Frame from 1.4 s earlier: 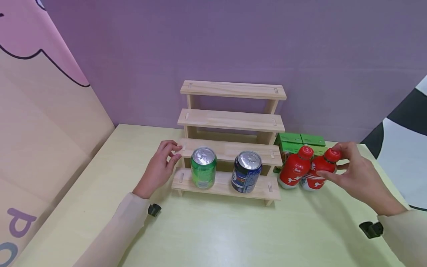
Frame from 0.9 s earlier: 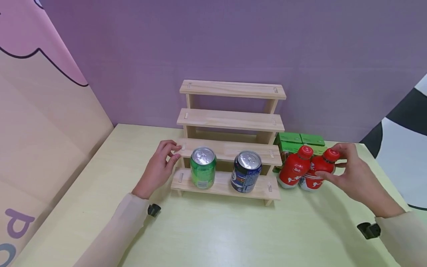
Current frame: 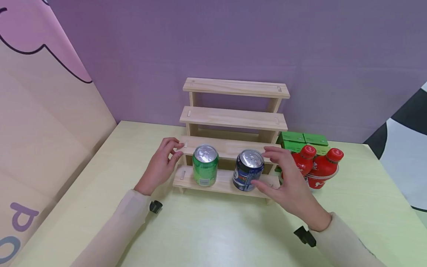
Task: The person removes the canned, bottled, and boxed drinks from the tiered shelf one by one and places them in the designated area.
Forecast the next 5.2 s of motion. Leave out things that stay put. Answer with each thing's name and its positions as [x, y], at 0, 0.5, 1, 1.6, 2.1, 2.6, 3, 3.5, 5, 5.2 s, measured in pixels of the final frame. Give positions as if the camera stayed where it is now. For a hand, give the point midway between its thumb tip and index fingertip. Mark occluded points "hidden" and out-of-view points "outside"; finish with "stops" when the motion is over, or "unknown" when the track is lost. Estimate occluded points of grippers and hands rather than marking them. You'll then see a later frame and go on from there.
dark blue soda can: [248, 171] [248, 171] [258, 174] [313, 193] [327, 196] stops
right hand: [267, 168] [255, 168] [267, 171] [319, 190] [335, 194] [335, 193] [335, 192] [323, 186] [211, 164] [216, 165]

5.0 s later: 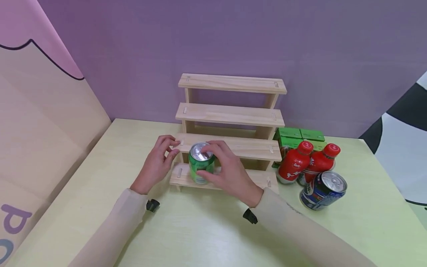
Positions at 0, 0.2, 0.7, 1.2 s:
green soda can: [202, 163] [207, 164] [249, 167] hidden
right hand: [208, 161] [213, 162] [258, 167] unknown

